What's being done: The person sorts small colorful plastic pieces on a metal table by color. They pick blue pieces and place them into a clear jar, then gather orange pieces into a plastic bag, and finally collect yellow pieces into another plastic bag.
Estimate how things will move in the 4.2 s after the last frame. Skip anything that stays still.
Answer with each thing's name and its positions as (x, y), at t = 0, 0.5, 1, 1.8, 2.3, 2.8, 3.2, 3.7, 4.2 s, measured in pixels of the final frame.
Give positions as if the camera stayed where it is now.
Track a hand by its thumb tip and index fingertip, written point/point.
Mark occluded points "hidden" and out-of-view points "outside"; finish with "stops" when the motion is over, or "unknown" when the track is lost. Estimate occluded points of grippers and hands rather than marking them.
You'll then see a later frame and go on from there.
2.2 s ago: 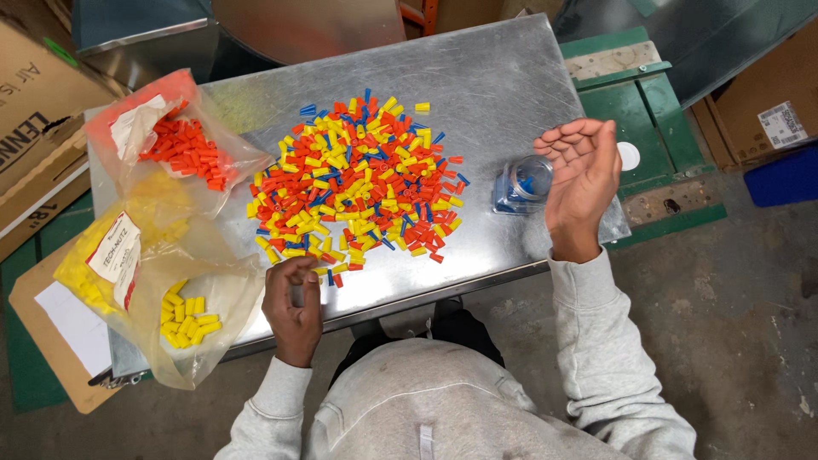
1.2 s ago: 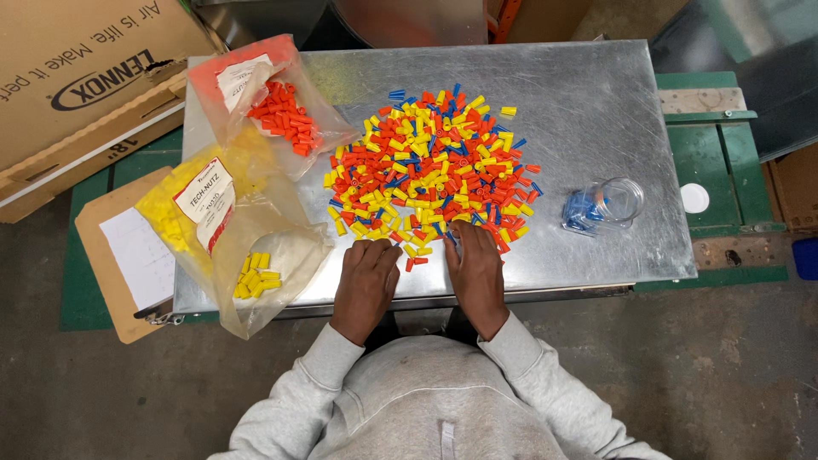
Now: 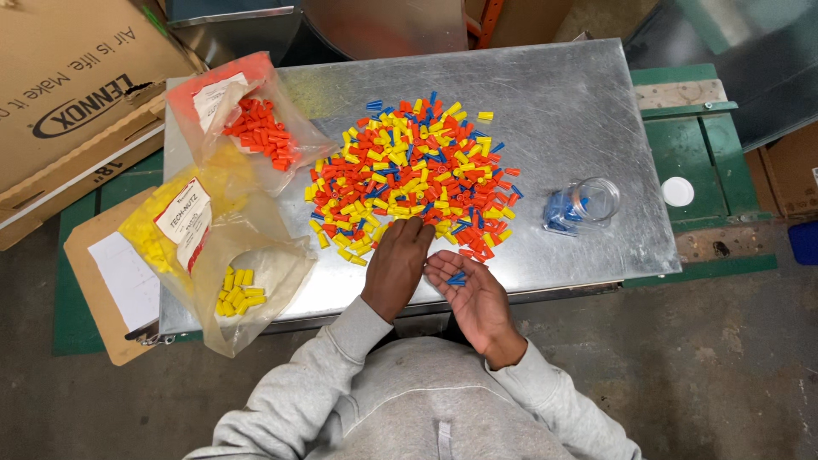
handful of blue wire nuts: (456, 279) (465, 268) (510, 263) (513, 255) (511, 257) (510, 254) (510, 253) (521, 256) (518, 252)
left hand: (422, 246)/(433, 229) (454, 249)/(460, 238) (458, 234)/(471, 222) (468, 212)/(472, 194) (437, 207)/(436, 187) (443, 198)/(440, 185) (484, 230)/(480, 209) (480, 219)/(487, 201) (515, 239)/(517, 223)
right hand: (466, 259)/(441, 253) (482, 246)/(455, 236) (522, 249)/(502, 241) (527, 236)/(500, 231) (523, 239)/(496, 239) (518, 235)/(492, 234) (521, 237)/(494, 230) (533, 241)/(507, 235) (534, 238)/(508, 229)

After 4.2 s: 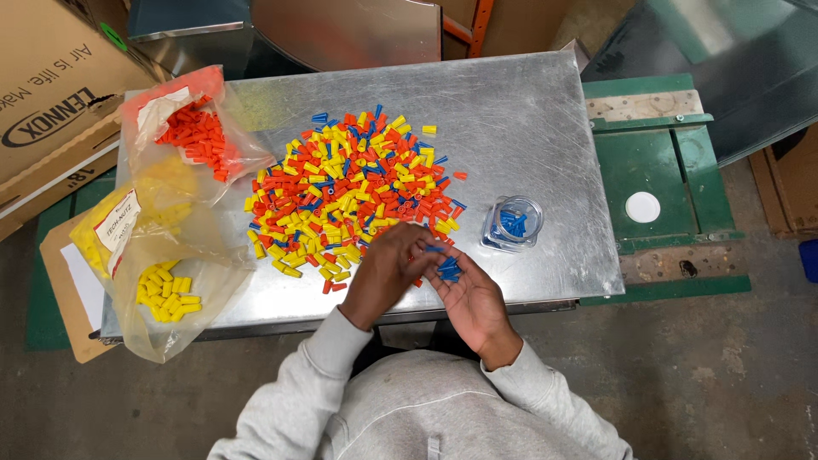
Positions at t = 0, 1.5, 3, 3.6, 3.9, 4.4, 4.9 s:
handful of blue wire nuts: hidden hidden (428, 224) (425, 220) (420, 225) (419, 219) (389, 306)
left hand: (433, 256)/(435, 240) (408, 285)/(413, 277) (366, 294)/(371, 284) (369, 294)/(371, 286) (369, 293)/(372, 285) (363, 269)/(370, 256) (359, 266)/(370, 255)
right hand: (462, 254)/(440, 244) (535, 189)/(520, 188) (424, 226)/(423, 219) (425, 224)/(418, 212) (419, 233)/(416, 218) (418, 229)/(414, 214) (392, 295)/(382, 285)

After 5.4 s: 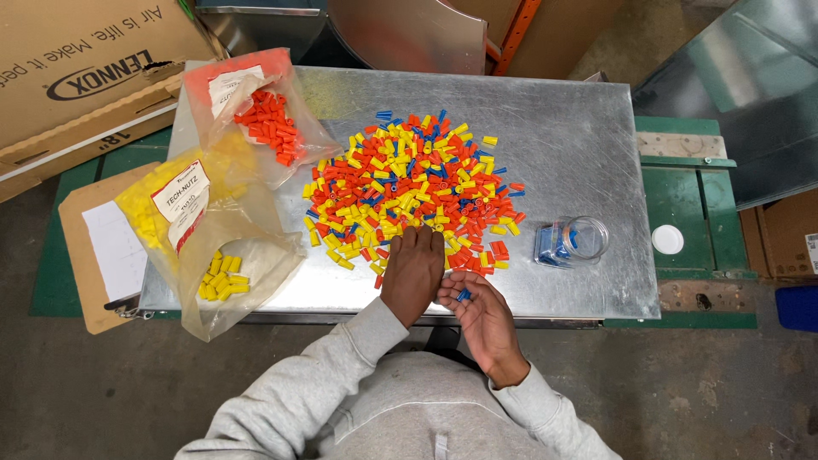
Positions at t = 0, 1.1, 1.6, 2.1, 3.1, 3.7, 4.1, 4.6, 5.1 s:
handful of blue wire nuts: (463, 295) (471, 276) (471, 275) (471, 275) (503, 255) (648, 225) (587, 237) hidden hidden
left hand: (434, 260)/(436, 240) (471, 210)/(479, 195) (463, 202)/(482, 194) (468, 195)/(477, 192) (518, 244)/(541, 230) (481, 274)/(495, 274) (444, 276)/(455, 275) (361, 266)/(360, 255) (331, 280)/(337, 273)
right hand: (469, 283)/(454, 276) (490, 264)/(466, 253) (490, 262)/(464, 254) (491, 261)/(464, 255) (529, 246)/(510, 235) (681, 216)/(651, 205) (667, 211)/(636, 207) (468, 285)/(460, 278) (397, 296)/(397, 281)

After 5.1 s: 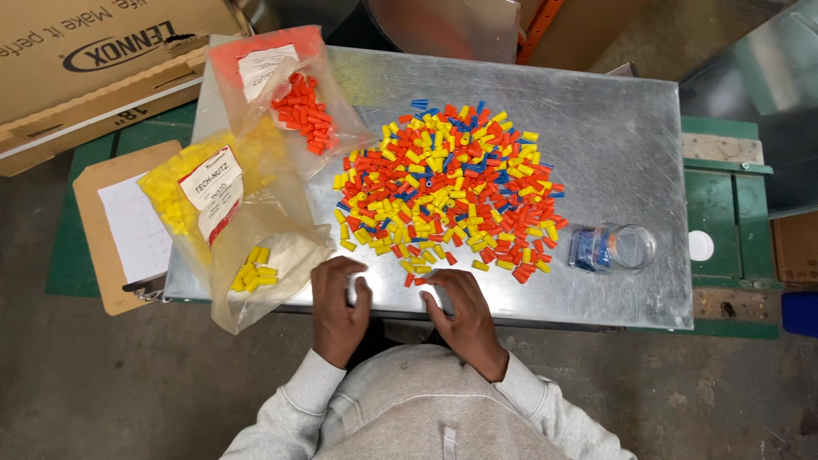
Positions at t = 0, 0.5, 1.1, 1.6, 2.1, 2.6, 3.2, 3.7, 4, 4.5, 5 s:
handful of orange wire nuts: hidden (417, 275) (477, 304) (507, 306) (517, 310) (521, 299) (528, 303) (530, 311) (532, 309) (550, 303) (556, 305)
left hand: (357, 276)/(364, 269) (402, 280)/(405, 267) (442, 273)/(461, 257) (496, 278)/(502, 261) (483, 267)/(499, 251) (485, 275)/(499, 264) (527, 270)/(540, 263) (506, 267)/(526, 266) (501, 264)/(522, 260) (523, 288)/(542, 273) (530, 283)/(540, 257)
right hand: (424, 295)/(426, 280) (419, 280)/(417, 268) (497, 291)/(482, 284) (525, 295)/(505, 281) (534, 298)/(512, 287) (541, 287)/(514, 274) (548, 287)/(524, 276) (549, 296)/(523, 283) (551, 295)/(525, 282) (569, 296)/(550, 279) (578, 299)/(558, 284)

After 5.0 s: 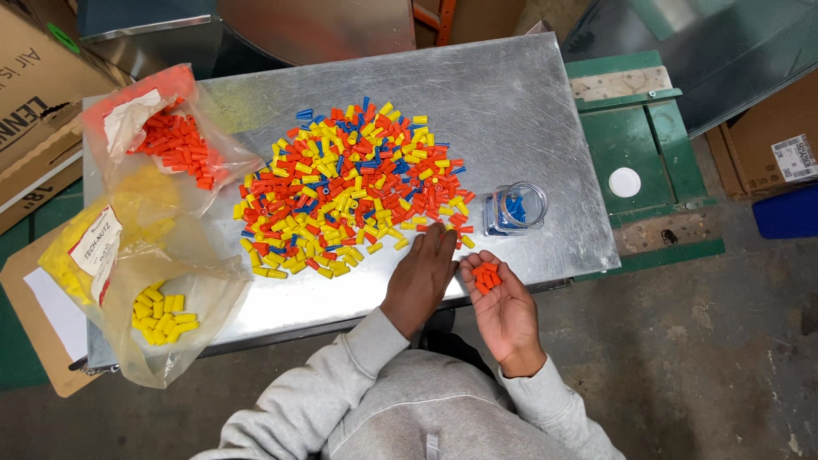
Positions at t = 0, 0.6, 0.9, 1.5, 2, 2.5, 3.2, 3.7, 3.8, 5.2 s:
handful of orange wire nuts: (486, 276) (474, 281) (458, 280) (463, 275) (460, 273) (406, 252) (207, 148) hidden hidden hidden
left hand: (452, 262)/(455, 234) (436, 256)/(444, 243) (453, 281)/(457, 259) (424, 240)/(435, 219) (428, 242)/(439, 220) (379, 253)/(380, 239) (254, 310)/(258, 304) (264, 305)/(270, 299) (262, 300)/(260, 286) (442, 242)/(441, 225)
right hand: (503, 264)/(483, 255) (493, 266)/(471, 260) (475, 262)/(451, 254) (483, 260)/(457, 251) (479, 257)/(454, 248) (418, 233)/(397, 224) (223, 99)/(197, 125) (253, 122)/(236, 127) (270, 155)/(250, 154) (459, 264)/(468, 242)

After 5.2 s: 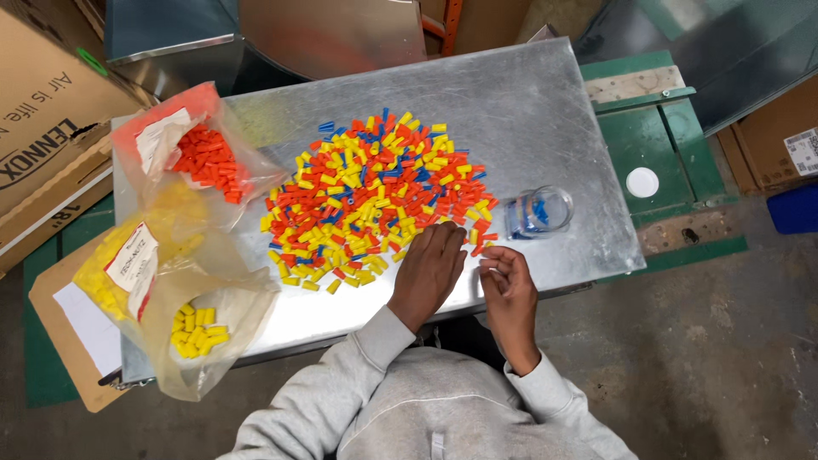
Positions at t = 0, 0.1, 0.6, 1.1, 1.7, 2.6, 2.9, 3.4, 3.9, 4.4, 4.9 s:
handful of orange wire nuts: hidden (484, 249) (482, 248) (479, 259) (486, 261) (471, 231) (477, 241) (481, 251) (483, 251) (475, 241) (482, 239)
left hand: (465, 250)/(465, 233) (481, 252)/(475, 232) (466, 253)/(470, 240) (485, 266)/(483, 249) (463, 220)/(476, 199) (473, 232)/(485, 205) (430, 200)/(446, 178) (450, 222)/(468, 219) (445, 221)/(459, 216) (468, 235)/(490, 220) (445, 217)/(458, 201)
right hand: (483, 272)/(492, 249) (488, 271)/(495, 249) (478, 256)/(476, 241) (487, 248)/(477, 235) (496, 243)/(477, 240) (486, 218)/(469, 218) (488, 221)/(468, 218) (497, 231)/(474, 228) (500, 231)/(477, 229) (495, 222)/(475, 219) (500, 223)/(478, 219)

